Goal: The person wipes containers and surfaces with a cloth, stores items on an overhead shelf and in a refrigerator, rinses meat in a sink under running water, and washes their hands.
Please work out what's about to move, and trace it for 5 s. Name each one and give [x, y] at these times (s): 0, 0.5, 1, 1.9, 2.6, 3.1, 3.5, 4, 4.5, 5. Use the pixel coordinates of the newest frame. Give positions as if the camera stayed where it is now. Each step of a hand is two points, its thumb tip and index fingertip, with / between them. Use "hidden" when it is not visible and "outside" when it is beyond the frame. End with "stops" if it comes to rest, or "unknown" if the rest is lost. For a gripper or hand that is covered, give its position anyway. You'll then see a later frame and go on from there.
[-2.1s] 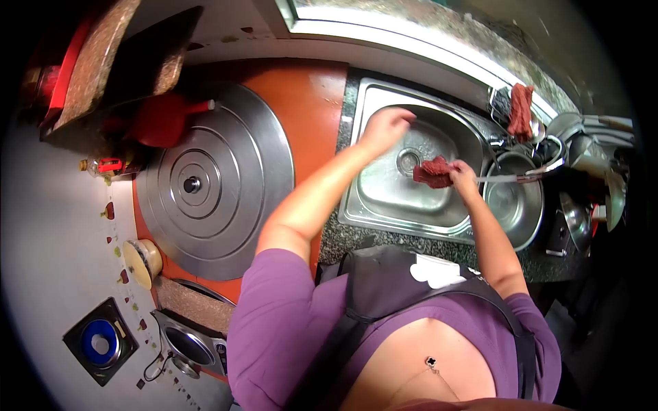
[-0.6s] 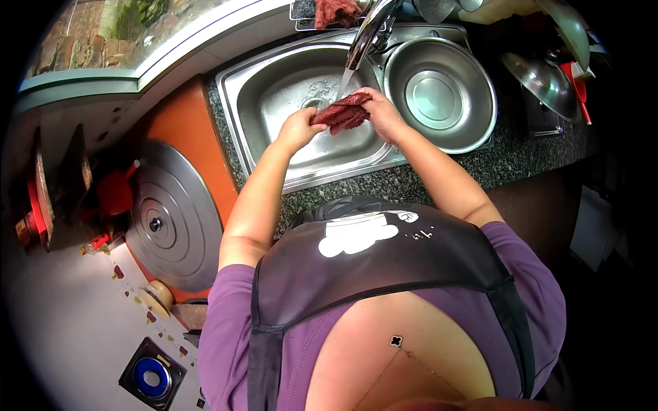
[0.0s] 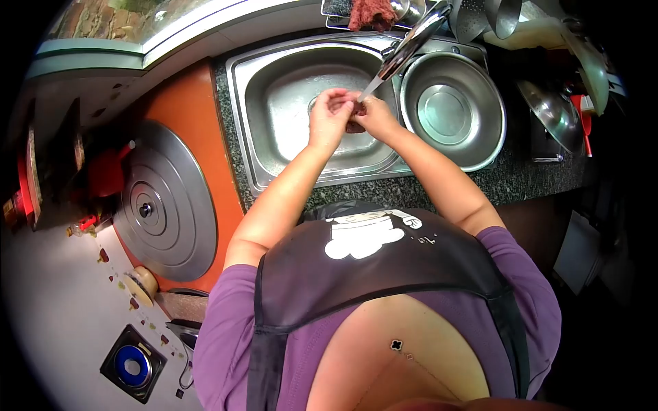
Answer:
dark red cleaning cloth: [350, 111] [348, 112] [342, 122] [336, 108] [318, 116] [303, 142] [290, 164] [270, 200] [182, 292] [164, 276]
left hand: [351, 102]/[345, 91] [343, 99]/[355, 100] [343, 96]/[357, 104] [351, 124]/[340, 127] [313, 104]/[311, 99] [359, 173]/[361, 170] [338, 183]/[342, 176] [259, 237]/[258, 221] [178, 297]/[166, 286] [151, 254]/[149, 256]
right hand: [342, 118]/[343, 103] [341, 91]/[350, 92] [336, 149]/[335, 138] [323, 99]/[329, 96] [330, 100]/[326, 99] [322, 150]/[319, 156] [321, 139]/[319, 144] [293, 151]/[283, 146] [317, 167]/[309, 152] [324, 179]/[321, 166]

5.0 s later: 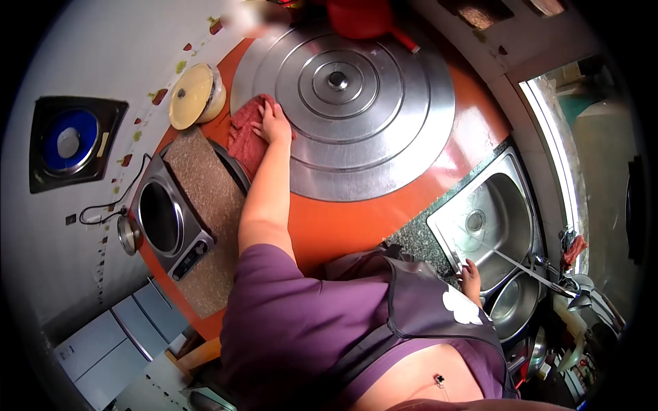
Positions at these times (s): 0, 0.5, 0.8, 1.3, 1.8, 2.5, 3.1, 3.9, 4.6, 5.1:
dark red cleaning cloth: [250, 134] [267, 57] [277, 86] [364, 123] [473, 109] [427, 239] [537, 223] [521, 242] [511, 253] [513, 270]
left hand: [278, 105]/[266, 99] [300, 56]/[297, 50] [296, 112]/[297, 104] [407, 106]/[402, 101] [501, 147]/[503, 142] [426, 271]/[431, 258] [543, 221]/[545, 207] [548, 249]/[549, 246] [522, 245]/[519, 247] [507, 271]/[513, 261]
right hand: [463, 268]/[466, 259] [467, 271]/[467, 263] [464, 258]/[461, 246] [464, 276]/[466, 265] [477, 285]/[480, 273] [484, 307]/[486, 297] [493, 328]/[497, 321] [490, 327]/[496, 317] [518, 301]/[525, 292] [517, 277]/[518, 272]

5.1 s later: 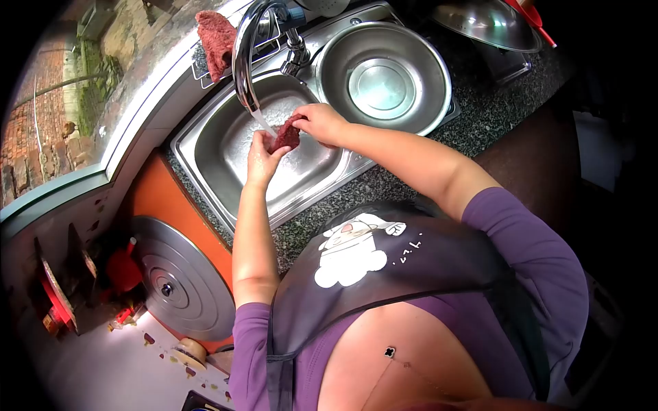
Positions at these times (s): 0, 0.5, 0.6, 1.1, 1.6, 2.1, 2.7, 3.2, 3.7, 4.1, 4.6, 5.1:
dark red cleaning cloth: [287, 135] [270, 145] [269, 140] [263, 138] [272, 141] [276, 137] [286, 149] [277, 172] [281, 154] [238, 145] [171, 135] [224, 42]
left hand: [288, 145]/[273, 137] [273, 143]/[263, 128] [267, 151]/[255, 134] [256, 139]/[256, 135] [251, 146]/[267, 143] [252, 124]/[277, 115] [279, 142]/[292, 144] [262, 159]/[281, 154] [274, 149]/[276, 144] [307, 206]/[305, 200] [179, 143]/[148, 142] [216, 84]/[201, 48]
right hand: [296, 125]/[293, 118] [274, 131]/[252, 125] [268, 128]/[252, 127] [270, 142]/[253, 132] [268, 140]/[260, 136] [273, 157]/[267, 149] [263, 141]/[263, 133] [285, 186]/[273, 186] [266, 145]/[262, 149] [264, 182]/[270, 187] [306, 152]/[310, 164] [324, 166]/[311, 162]

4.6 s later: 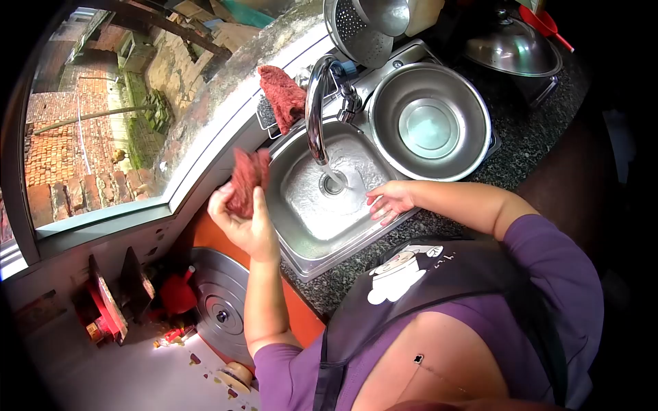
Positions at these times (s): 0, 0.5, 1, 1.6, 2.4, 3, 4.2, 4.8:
dark red cleaning cloth: [247, 182] [289, 105] stops
left hand: [260, 192]/[231, 190] [288, 138]/[274, 107] [330, 300]/[329, 297] [357, 250]/[358, 249] [371, 279]/[373, 276] [354, 268]/[357, 261] [310, 227]/[325, 204] [332, 219]/[340, 219]
right hand: [366, 195]/[369, 206] [384, 208]/[372, 205] [366, 204]/[362, 202] [369, 209]/[368, 209] [368, 220]/[367, 218] [367, 223]/[365, 219] [311, 260]/[301, 240] [298, 217]/[305, 237]

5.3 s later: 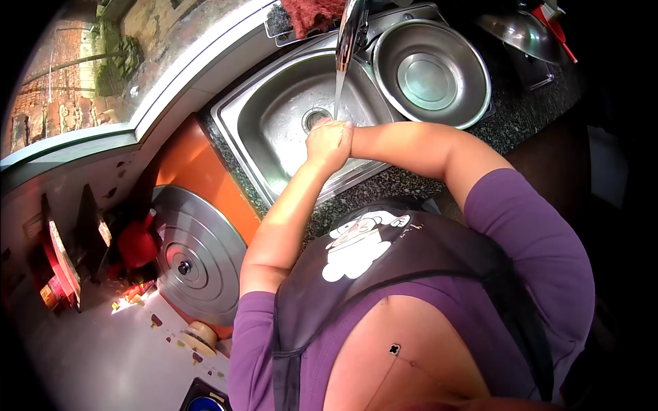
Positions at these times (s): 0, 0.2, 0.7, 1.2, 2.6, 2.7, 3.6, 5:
left hand: [350, 122]/[351, 129] [360, 118]/[358, 126] [337, 104]/[343, 105] [342, 96]/[348, 94] [344, 93]/[349, 95] [353, 97]/[362, 99] [345, 103]/[345, 105] [344, 91]/[349, 93]
right hand: [314, 122]/[308, 129] [324, 116]/[319, 122] [317, 111]/[312, 116] [326, 95]/[312, 102] [324, 95]/[316, 98] [334, 94]/[325, 96] [320, 104]/[318, 108] [314, 89]/[311, 96]

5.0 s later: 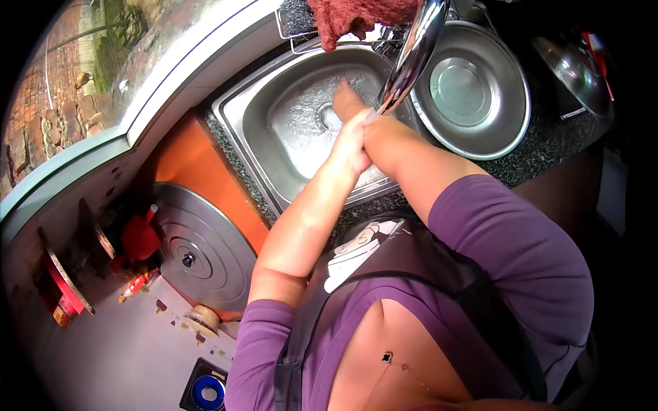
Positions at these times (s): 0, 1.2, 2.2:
left hand: [372, 108]/[378, 109] [364, 110]/[361, 99] [365, 105]/[378, 112]
right hand: [333, 86]/[329, 92] [343, 112]/[341, 113] [352, 127]/[347, 124]

